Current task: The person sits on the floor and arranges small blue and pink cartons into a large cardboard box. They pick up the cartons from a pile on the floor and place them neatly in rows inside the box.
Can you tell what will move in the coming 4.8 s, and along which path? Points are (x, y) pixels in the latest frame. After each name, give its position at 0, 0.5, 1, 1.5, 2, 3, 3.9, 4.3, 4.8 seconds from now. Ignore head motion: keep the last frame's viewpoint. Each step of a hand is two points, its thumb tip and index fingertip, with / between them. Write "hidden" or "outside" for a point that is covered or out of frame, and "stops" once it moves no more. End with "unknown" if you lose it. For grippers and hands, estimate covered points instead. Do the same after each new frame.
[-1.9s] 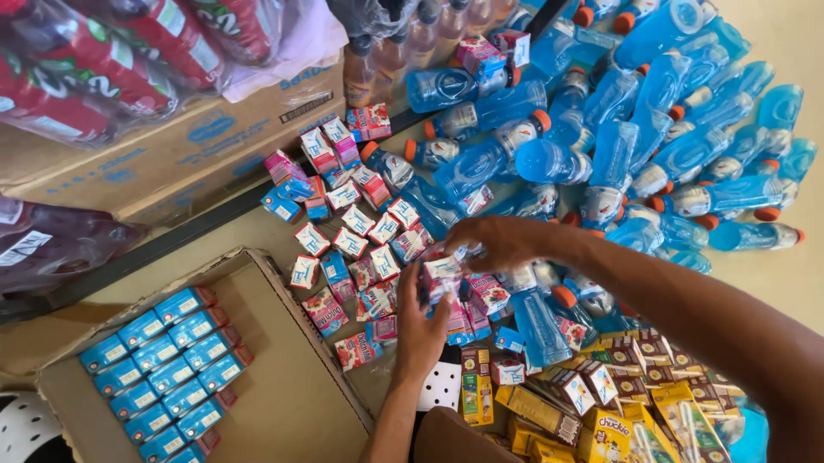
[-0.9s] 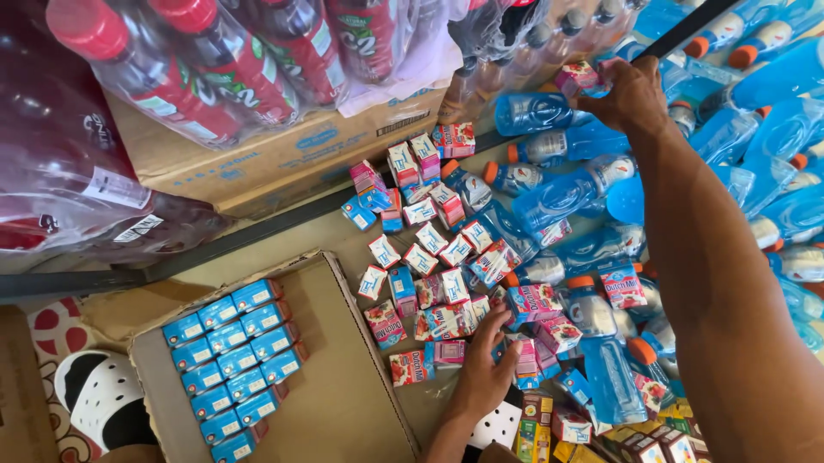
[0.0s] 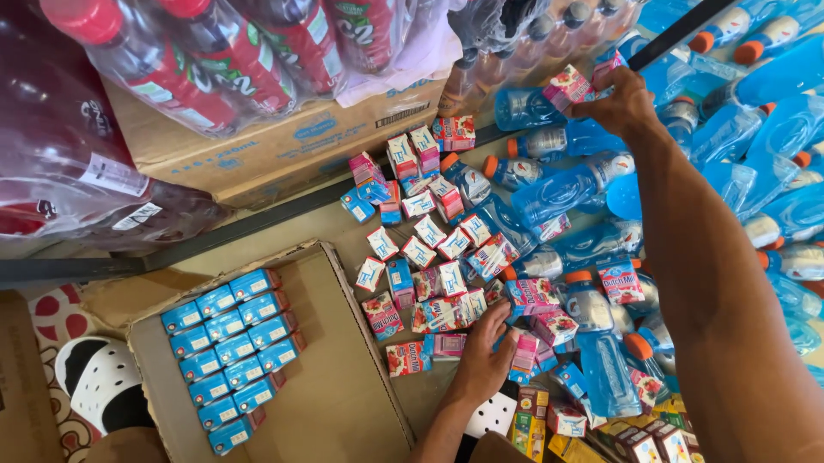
pink and blue drink carton: (645, 387) (645, 387) (645, 387) (645, 387) (645, 387) hidden (655, 383) (529, 371) (522, 371)
bunch of pink drink cartons: (579, 84) (496, 320) (466, 379) (521, 379) (510, 341) (495, 344) (495, 344) hidden hidden
strawberry drink carton: (621, 282) (621, 282) (621, 282) (616, 278) (539, 323) hidden hidden hidden hidden
pink and white drink carton: (552, 228) (552, 228) (552, 228) (552, 228) (552, 228) (519, 257) hidden hidden hidden
left hand: (517, 334)/(507, 303) (465, 339)/(466, 306) (460, 367)/(458, 349) (503, 382)/(494, 353) (495, 377)/(482, 342) (464, 370)/(463, 357) (525, 415)/(525, 397) (518, 393)/(500, 349) (508, 382)/(502, 350)
right hand: (569, 117)/(596, 90) (517, 340)/(502, 300) (474, 395)/(476, 356) (612, 285)/(642, 260) (556, 334)/(557, 302) (538, 268)/(551, 257) (639, 402)/(670, 370) (531, 403)/(557, 369) (514, 402)/(534, 349)

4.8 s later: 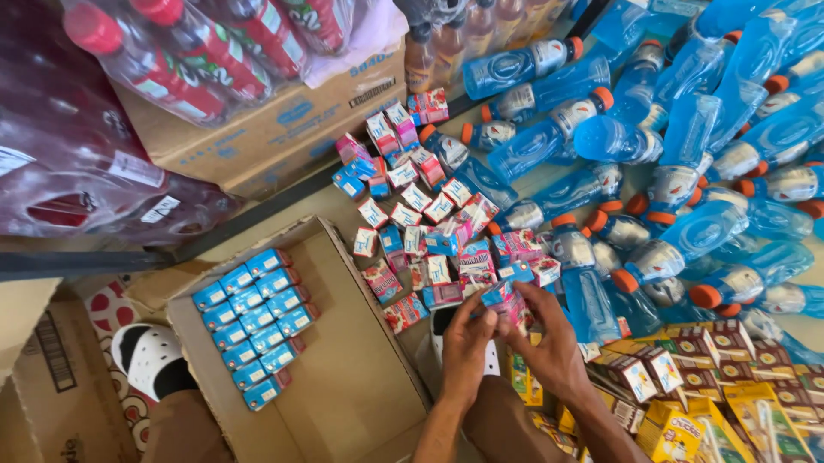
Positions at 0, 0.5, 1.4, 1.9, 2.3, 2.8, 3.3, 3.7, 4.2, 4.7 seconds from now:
pink and blue drink carton: (503, 304) (516, 299) (324, 341) (323, 341) (303, 336) (304, 335) (299, 339) stops
pink and blue drink carton: hidden hidden hidden hidden hidden hidden hidden (489, 253) (515, 244) (514, 255)
left hand: (493, 316)/(489, 291) (510, 327)/(506, 308) (331, 361)/(328, 336) (330, 354)/(331, 338) (313, 350)/(316, 331) (315, 345)/(325, 332) (311, 347)/(323, 342) (421, 307)/(435, 291) (509, 311)/(516, 297) (511, 316)/(516, 300)
right hand: (500, 333)/(515, 284) (546, 305)/(527, 286) (328, 357)/(311, 327) (331, 355)/(312, 332) (322, 345)/(306, 322) (332, 353)/(314, 330) (333, 358)/(311, 332) (491, 264)/(487, 247) (519, 247)/(533, 228) (514, 263)/(529, 245)

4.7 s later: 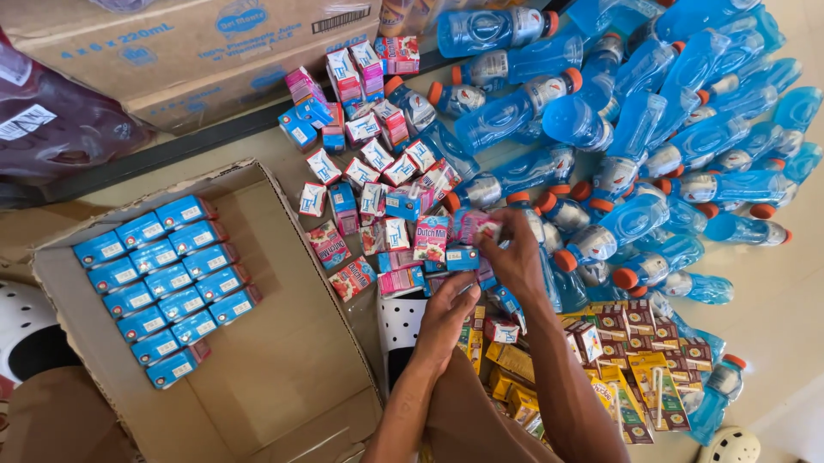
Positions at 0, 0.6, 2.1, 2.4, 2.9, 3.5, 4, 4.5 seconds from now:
pink and blue drink carton: (478, 229) (454, 273) (419, 290) (396, 293) (319, 318) (251, 352) (222, 353) (223, 352)
left hand: (475, 290)/(475, 274) (440, 286)/(449, 272) (399, 298)/(412, 281) (378, 307)/(391, 292) (300, 338)/(307, 307) (253, 363)/(259, 348) (222, 372)/(235, 349) (220, 371)/(226, 348)
right hand: (478, 237)/(493, 220) (484, 288)/(487, 272) (429, 285)/(433, 264) (403, 295)/(408, 266) (324, 333)/(319, 296) (256, 369)/(224, 348) (234, 376)/(225, 362) (250, 374)/(223, 360)

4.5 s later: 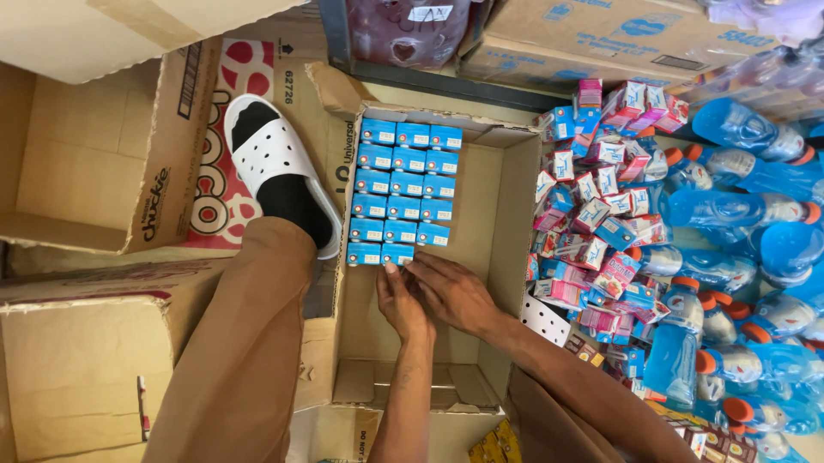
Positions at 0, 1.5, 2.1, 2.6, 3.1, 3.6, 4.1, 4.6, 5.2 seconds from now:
strawberry drink carton with blue top: hidden (615, 247) (610, 262) (626, 312) (622, 306) (604, 291) (574, 274) (459, 267) (437, 255)
left hand: (390, 267)/(391, 253) (558, 261)/(558, 248) (578, 285)/(580, 277) (615, 312)/(605, 283) (598, 303)/(586, 294) (573, 286)/(569, 276) (543, 274)/(547, 252) (434, 270)/(436, 251) (418, 267)/(425, 257)
right hand: (422, 285)/(410, 260) (607, 264)/(614, 251) (592, 275)/(617, 259) (641, 323)/(641, 315) (640, 310)/(635, 303) (625, 301)/(630, 298) (583, 298)/(595, 271) (478, 288)/(474, 255) (454, 271)/(454, 259)

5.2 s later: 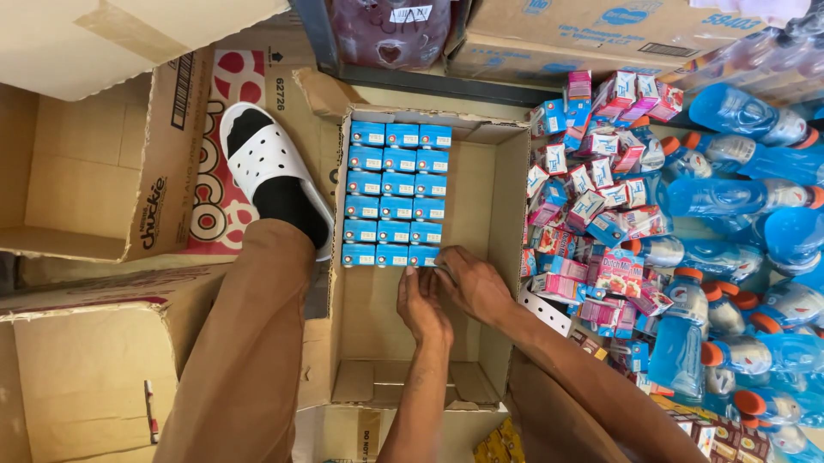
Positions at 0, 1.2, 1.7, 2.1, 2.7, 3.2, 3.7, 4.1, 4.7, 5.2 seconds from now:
pink and blue drink carton: (608, 229) hidden (610, 238) (599, 284) (592, 284) (575, 217) (478, 153) (452, 144) stops
left hand: (407, 270)/(415, 260) (479, 257)/(479, 254) (583, 284)/(583, 273) (574, 268)/(592, 265) (600, 293)/(585, 258) (580, 238)/(565, 205) (477, 173)/(476, 157) (458, 166)/(449, 153) (458, 164)/(448, 145) (452, 171)/(444, 150)
right hand: (441, 273)/(441, 260) (587, 240)/(604, 217) (612, 254)/(636, 225) (610, 313)/(631, 281) (612, 312)/(622, 291) (591, 250)/(616, 216) (498, 171)/(504, 135) (467, 161)/(468, 132) (472, 174)/(473, 144) (478, 198)/(470, 174)

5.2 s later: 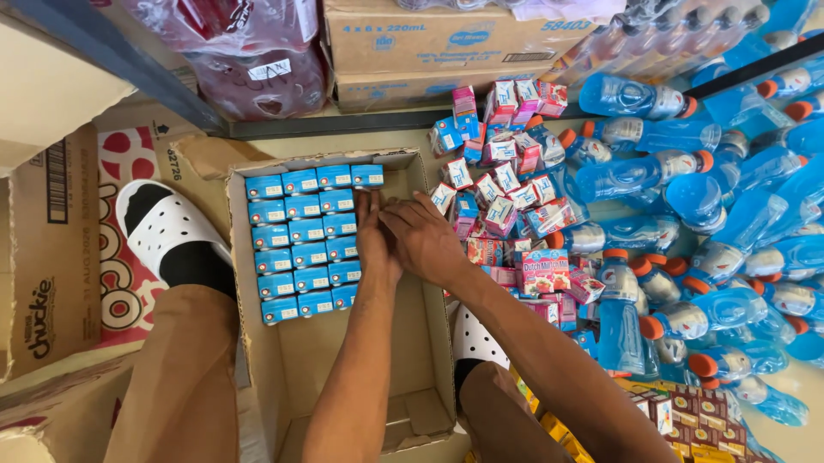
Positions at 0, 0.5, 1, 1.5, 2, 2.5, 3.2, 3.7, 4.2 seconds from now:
pink and blue drink carton: (545, 271) (545, 271) (535, 269) (530, 273) (521, 278) (519, 286) (485, 252) (404, 220) (392, 196)
left hand: (373, 208)/(365, 188) (379, 226)/(394, 214) (510, 269)/(510, 251) (541, 301)/(522, 263) (550, 292)/(543, 274) (535, 294)/(530, 271) (479, 274)/(470, 243) (392, 241)/(381, 209) (394, 217)/(384, 198)
right hand: (396, 236)/(382, 214) (413, 241)/(400, 234) (560, 250)/(555, 239) (565, 285)/(560, 275) (581, 292)/(577, 279) (552, 291)/(555, 270) (511, 278)/(517, 235) (423, 237)/(417, 201) (400, 208)/(398, 183)

